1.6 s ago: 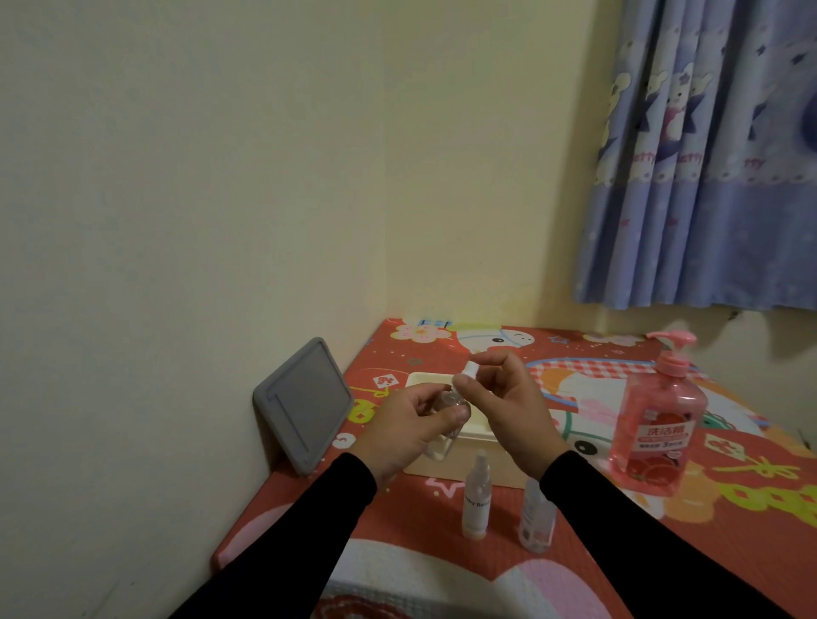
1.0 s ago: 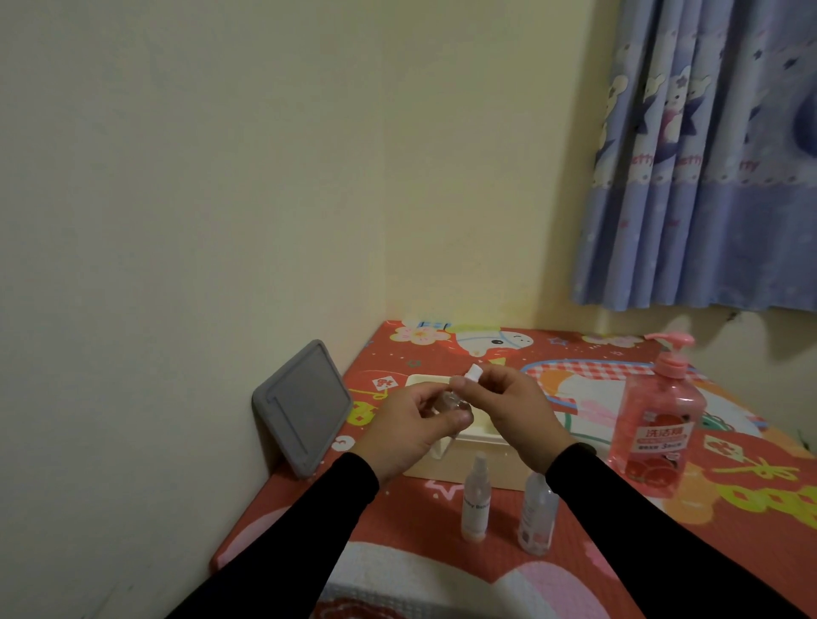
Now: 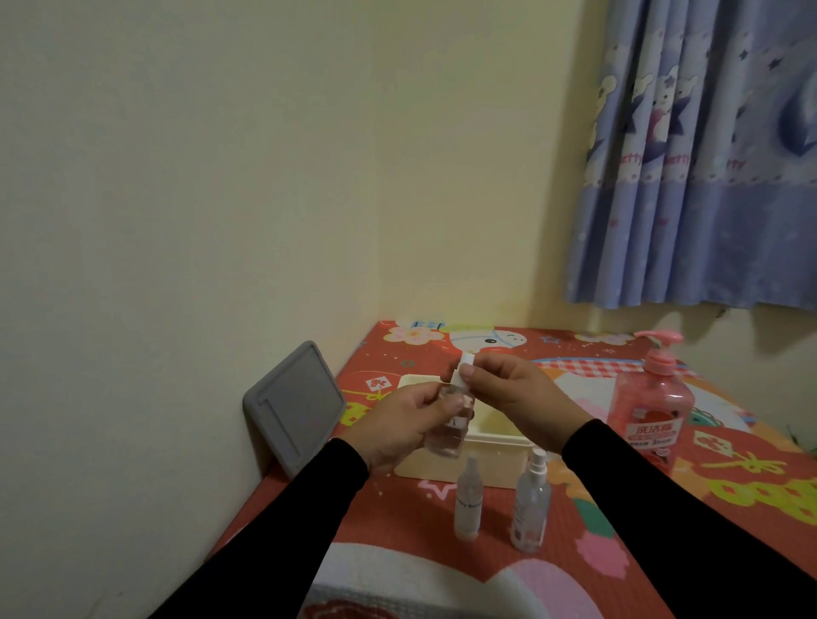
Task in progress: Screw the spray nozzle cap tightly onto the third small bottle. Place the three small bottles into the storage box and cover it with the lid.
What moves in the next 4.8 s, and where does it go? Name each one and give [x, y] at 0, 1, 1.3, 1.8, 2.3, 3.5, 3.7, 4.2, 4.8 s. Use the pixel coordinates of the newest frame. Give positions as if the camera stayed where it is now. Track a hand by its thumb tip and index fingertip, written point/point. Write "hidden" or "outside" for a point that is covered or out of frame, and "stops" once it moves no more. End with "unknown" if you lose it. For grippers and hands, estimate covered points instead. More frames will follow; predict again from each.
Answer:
small clear spray bottle: [452, 413] [468, 405] [468, 404] [458, 395] [448, 391] [495, 408] [497, 413] [501, 421] [503, 429]
left hand: [473, 397]/[474, 403] [479, 403]/[478, 409] [481, 399]/[475, 398] [473, 388]/[467, 370] [463, 383]/[455, 369] [502, 406]/[497, 395] [505, 411]/[502, 407] [509, 417]/[505, 416] [510, 424]/[506, 426]
right hand: [460, 367]/[447, 377] [466, 361]/[455, 375] [468, 360]/[457, 375] [494, 361]/[489, 349] [558, 446]/[559, 417] [562, 499]/[560, 472] stops

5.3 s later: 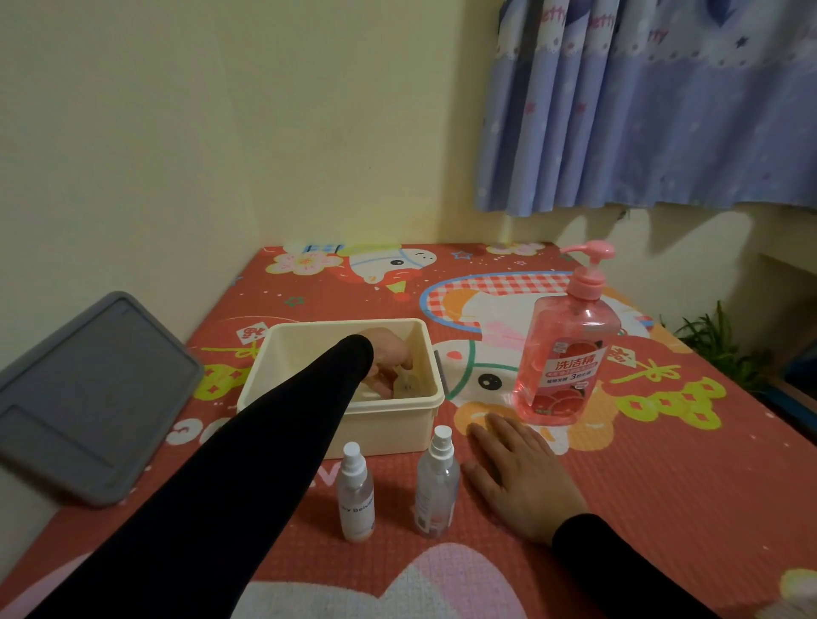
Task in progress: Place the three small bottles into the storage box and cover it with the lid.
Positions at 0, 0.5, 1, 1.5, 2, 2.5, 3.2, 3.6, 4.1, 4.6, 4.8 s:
small white-labeled spray bottle: [356, 495] [356, 495] [356, 495] [355, 498] [356, 497] [372, 338] [379, 376] [381, 387] stops
left hand: [404, 367]/[403, 368] [400, 328]/[396, 329] [385, 440]/[364, 397] [375, 490]/[363, 478] [365, 500]/[367, 477] [375, 323]/[370, 308] [384, 367]/[380, 364] [373, 372]/[366, 373] [400, 332]/[397, 332] [456, 482]/[453, 420] [456, 497]/[455, 446]

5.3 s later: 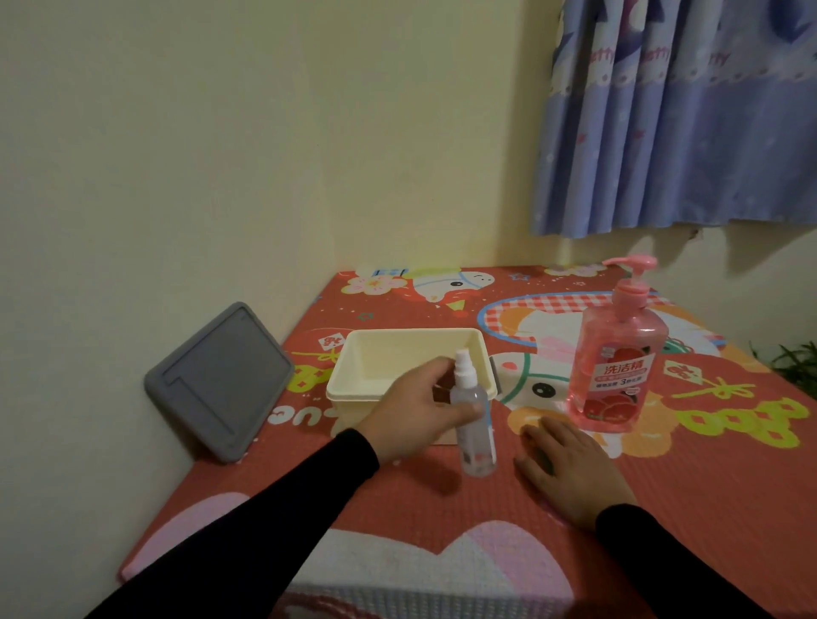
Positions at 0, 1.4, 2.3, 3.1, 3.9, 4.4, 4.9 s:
small translucent spray bottle: [472, 417] [416, 379] [417, 381] [417, 381] [417, 381] [417, 381] hidden
gray box lid: [220, 380] [220, 380] [220, 380] [222, 374] [222, 339] [360, 308] [422, 328]
left hand: [481, 403]/[476, 383] [429, 372]/[419, 371] [422, 349]/[415, 356] [235, 406]/[215, 414] [207, 387]/[212, 388] [286, 334]/[302, 326] [339, 324]/[351, 303]
right hand: [523, 452]/[526, 424] [515, 446]/[525, 415] [515, 447]/[522, 416] [517, 455]/[523, 426] [517, 453]/[524, 426] [528, 353]/[517, 356] [501, 307]/[483, 301]

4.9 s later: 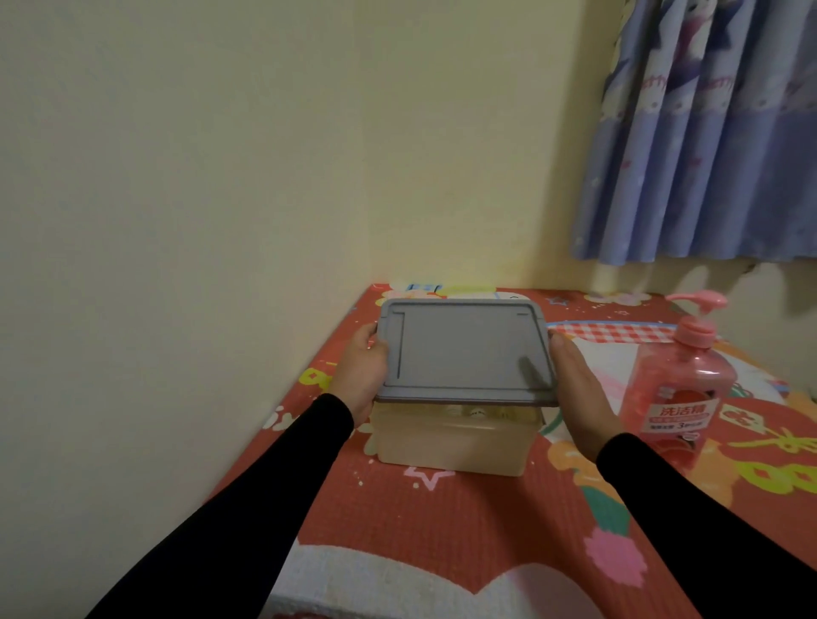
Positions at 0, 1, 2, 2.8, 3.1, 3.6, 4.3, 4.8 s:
gray box lid: [465, 351] [455, 381] stops
left hand: [383, 341]/[395, 321] [383, 376]/[399, 367] [426, 374]/[418, 356] [406, 367]/[379, 393] [405, 363]/[370, 372] [405, 364]/[376, 377] [404, 370]/[404, 368] [410, 448]/[390, 387]
right hand: [553, 337]/[531, 328] [525, 350]/[508, 352] [495, 392]/[497, 385] [497, 393]/[544, 397] [494, 388]/[526, 406] [499, 387]/[525, 399] [499, 397]/[515, 372] [486, 457]/[529, 382]

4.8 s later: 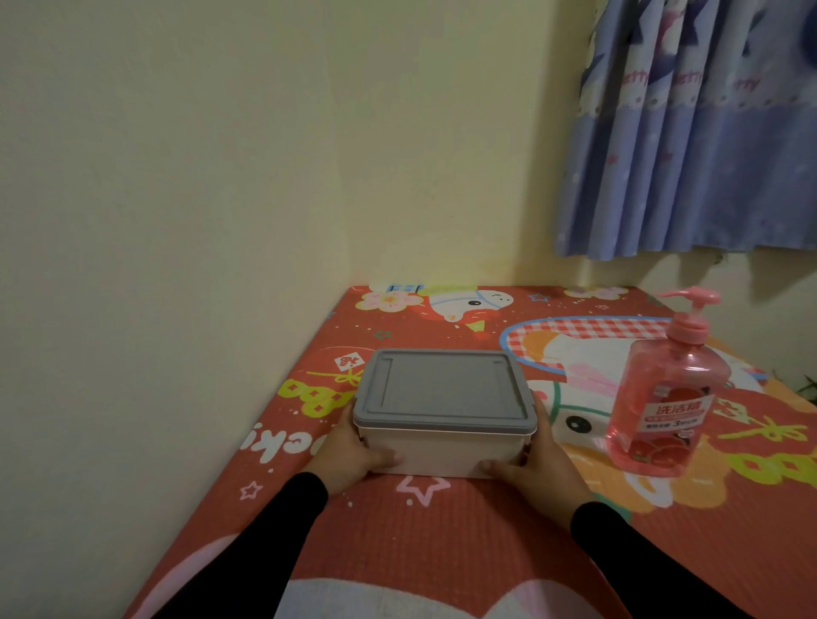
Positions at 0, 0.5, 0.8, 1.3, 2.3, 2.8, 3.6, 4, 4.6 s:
gray box lid: [446, 389] [446, 359] [446, 342] [446, 329] stops
cream storage box: [444, 439] [445, 406] [446, 384] [445, 368] stops
pink dish soap pump bottle: [668, 398] [668, 398] [668, 398] [668, 398] [668, 398] [665, 397] [651, 387] [581, 352] [563, 334]
left hand: [402, 463]/[377, 397] [405, 425]/[391, 370] [410, 402]/[396, 355] [411, 386]/[395, 343] [450, 437]/[432, 411] stops
right hand: [482, 467]/[523, 386] [478, 426]/[513, 360] [477, 401]/[509, 345] [473, 387]/[500, 329] [555, 444]/[568, 415] [627, 416]/[664, 425] [603, 403]/[665, 392] [542, 371]/[599, 357] [523, 350]/[584, 338]

